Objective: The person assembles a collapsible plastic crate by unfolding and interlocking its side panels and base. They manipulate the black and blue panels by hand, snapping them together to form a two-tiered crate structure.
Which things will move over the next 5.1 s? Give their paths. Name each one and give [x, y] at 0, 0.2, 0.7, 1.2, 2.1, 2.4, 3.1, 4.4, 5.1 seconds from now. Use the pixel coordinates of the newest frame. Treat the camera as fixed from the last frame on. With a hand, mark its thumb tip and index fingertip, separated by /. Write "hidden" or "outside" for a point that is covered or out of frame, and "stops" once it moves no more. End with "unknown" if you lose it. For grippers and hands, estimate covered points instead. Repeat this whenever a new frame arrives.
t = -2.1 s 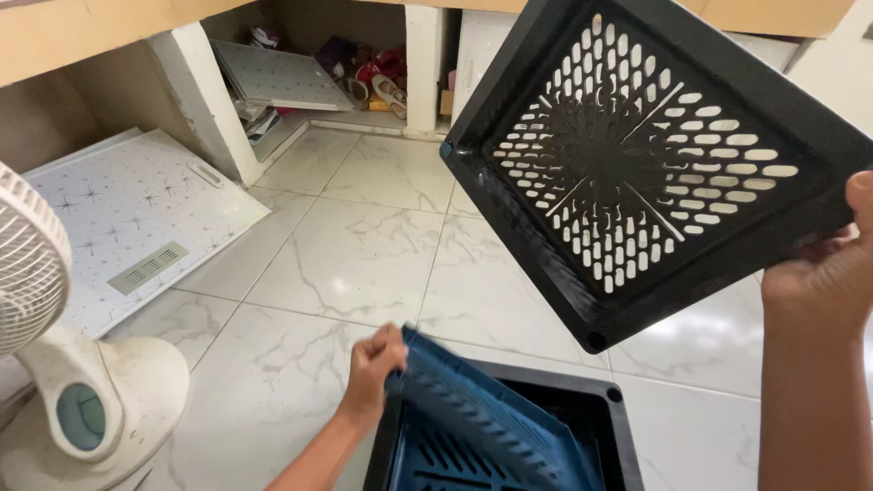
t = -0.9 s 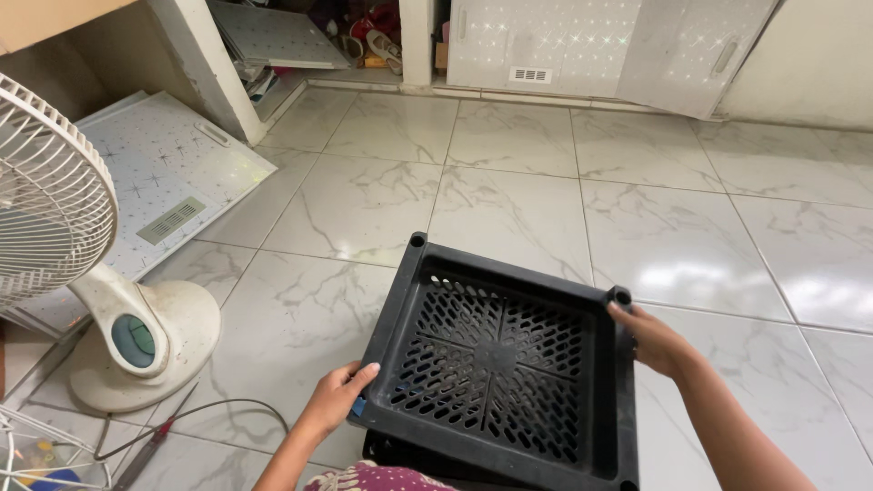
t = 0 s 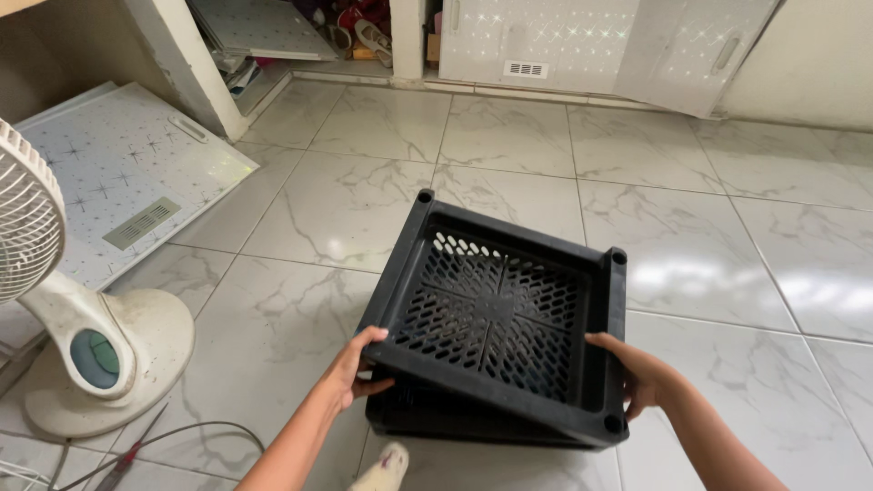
black perforated tray with blue corner: [496, 314] [493, 266] [486, 252] [487, 252] [508, 252] [493, 260] [499, 219] [493, 386] [487, 396]
black perforated tray: [471, 413] [470, 347] [479, 327] stops
black perforated tray: [477, 435] [477, 370] [483, 349] stops
left hand: [383, 331]/[388, 345] [393, 266]/[386, 273] [400, 272]/[373, 287] [402, 274]/[385, 294] [416, 277]/[396, 258] [419, 287]/[382, 270] [417, 242]/[406, 249] [390, 455]/[382, 421] [402, 385]/[376, 353]
right hand: [592, 337]/[601, 367] [585, 278]/[603, 291] [570, 310]/[581, 303] [586, 308]/[588, 303] [615, 292]/[618, 279] [596, 290]/[604, 288] [589, 259]/[584, 276] [612, 484]/[603, 472] [561, 318]/[563, 292]

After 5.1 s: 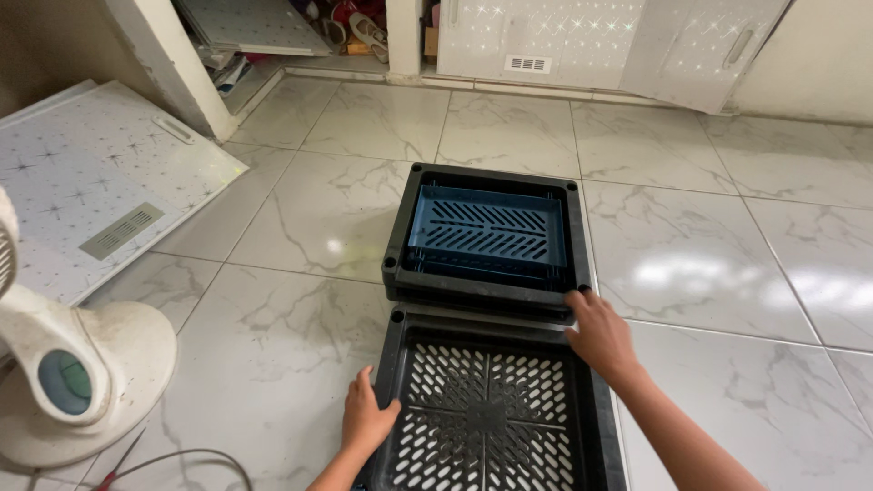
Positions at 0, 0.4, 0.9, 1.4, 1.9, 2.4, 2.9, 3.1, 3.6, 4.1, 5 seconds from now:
black perforated tray with blue corner: [488, 413] [493, 389] [487, 379] [466, 364] [465, 356] [464, 350] [458, 347] stops
black perforated tray: [488, 235] [488, 192] [510, 180] [563, 187] [602, 211] [635, 223] stops
black perforated tray: [477, 303] [478, 289] [515, 280] [547, 258] [550, 270] [527, 225] stops
blue slotted panel: [488, 229] [488, 229] [524, 230] [596, 224] [630, 252] [638, 251] [624, 195] [539, 156] [415, 203] [354, 281] [505, 281]
left hand: [395, 403]/[367, 367] [460, 407]/[468, 358] [472, 414]/[466, 360] [456, 389]/[445, 338] [465, 376]/[463, 322] [503, 416]/[499, 347] [493, 349]/[475, 323] [477, 242]/[465, 230] [391, 227]/[384, 219] [331, 240]/[320, 244] [498, 249]/[498, 234]
right hand: [569, 329]/[571, 301] [515, 314]/[519, 282] [550, 302]/[561, 278] [592, 286]/[603, 282] [574, 317]/[603, 304] [597, 282]/[613, 281] [610, 261]/[619, 260] [550, 251]/[559, 250] [466, 258]/[477, 215] [384, 346]/[385, 340] [598, 275]/[588, 253]

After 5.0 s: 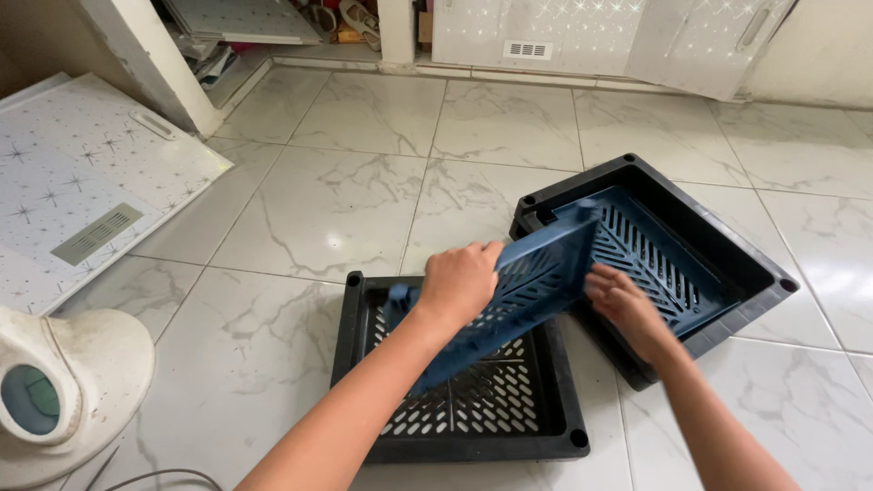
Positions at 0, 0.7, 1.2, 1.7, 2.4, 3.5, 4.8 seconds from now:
blue slotted panel: [502, 297] [619, 317] [621, 311] [599, 313] [590, 315] [604, 316] [552, 303]
blue slotted panel: [641, 266] [641, 266] [641, 266] [641, 266] [641, 266] [641, 266] [532, 166]
left hand: [494, 270]/[494, 254] [702, 336]/[612, 269] [700, 352]/[621, 275] [662, 373]/[601, 291] [656, 373]/[597, 294] [664, 378]/[579, 280] [448, 252]/[449, 239]
right hand: [603, 292]/[592, 266] [646, 392]/[658, 378] [631, 395]/[640, 389] [593, 422]/[610, 401] [574, 225]/[611, 178] [621, 267]/[639, 241] [588, 239]/[571, 237]

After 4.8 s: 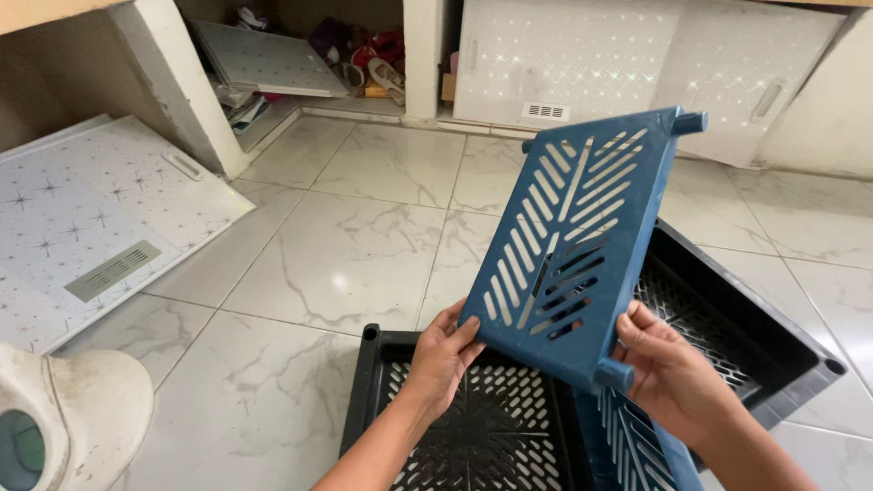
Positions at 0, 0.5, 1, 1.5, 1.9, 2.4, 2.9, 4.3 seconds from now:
blue slotted panel: [573, 245] [510, 259] [484, 329] [424, 312] [360, 327] [334, 391] [342, 393] [344, 400]
left hand: [475, 316]/[475, 301] [425, 334]/[439, 343] [363, 326]/[370, 338] [287, 304]/[310, 320] [283, 382]/[314, 397] [280, 458]/[317, 469] [284, 454]/[333, 436] [321, 416]/[330, 389]
right hand: [622, 313]/[604, 310] [506, 329]/[506, 320] [562, 311]/[578, 251] [522, 289]/[510, 274] [423, 243]/[415, 204] [347, 283]/[334, 255] [355, 291]/[340, 264] [272, 332]/[273, 289]

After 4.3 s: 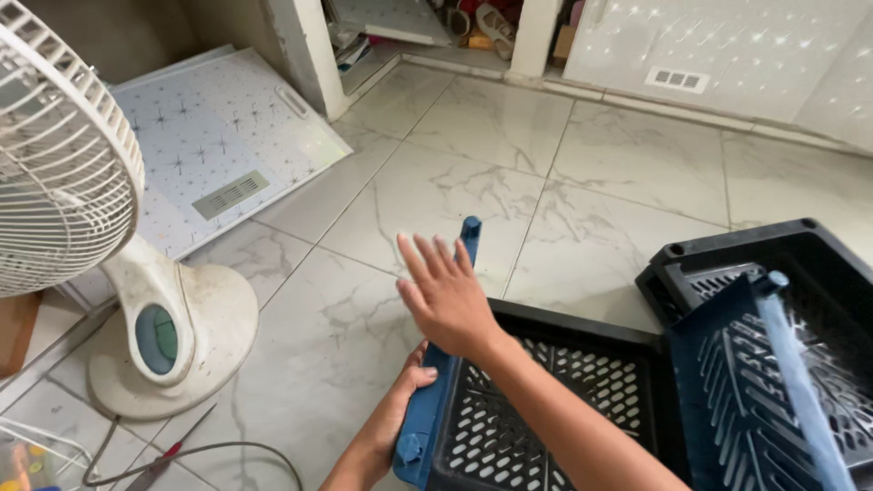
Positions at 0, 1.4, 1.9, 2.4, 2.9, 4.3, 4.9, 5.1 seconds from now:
black perforated tray: [791, 327] [791, 327] [872, 296] [710, 225] [572, 314] [579, 328] [600, 344] [599, 357]
blue slotted panel: [439, 355] [444, 323] stops
left hand: [431, 370]/[431, 342] outside outside [572, 89]/[579, 118] [431, 339]/[426, 325] [445, 361]/[420, 337] [449, 415]/[406, 366] [447, 443]/[403, 385]
right hand: [398, 279]/[399, 234] outside outside outside [794, 416]/[842, 339] [864, 393]/outside [398, 388]/[404, 252] [351, 399]/[332, 338]

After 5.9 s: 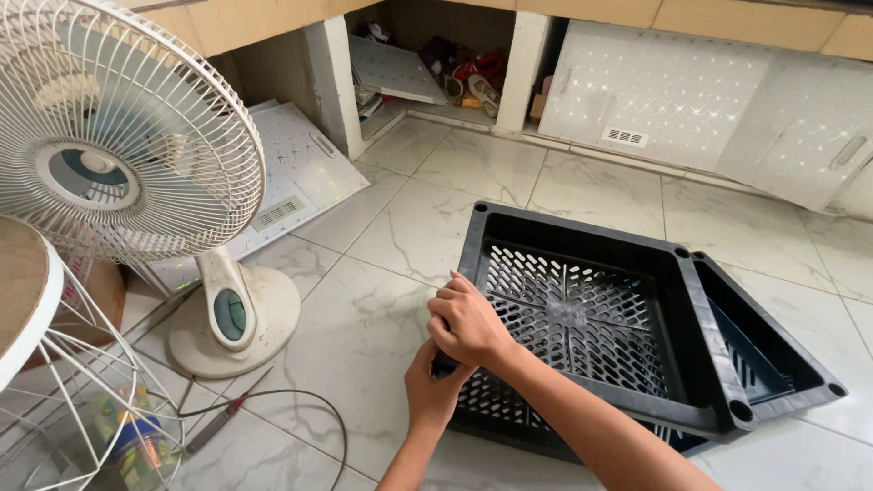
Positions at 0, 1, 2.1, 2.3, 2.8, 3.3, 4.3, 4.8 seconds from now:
blue slotted panel: [743, 357] [743, 357] [743, 357] [743, 357] [743, 357] [743, 357] [743, 357] [749, 315]
left hand: [478, 358]/[456, 337] [458, 366]/[449, 344] [457, 376]/[440, 341] [459, 373]/[442, 335] [501, 214]/[479, 183] [485, 247]/[464, 232] [690, 296]/[674, 254] [696, 325]/[680, 284]
right hand: [435, 320]/[446, 326] [433, 326]/[445, 325] [430, 277]/[447, 229] [435, 315]/[438, 273] [681, 187]/[715, 154] [672, 262]/[687, 270] [736, 302]/[720, 303] [721, 376]/[730, 371]

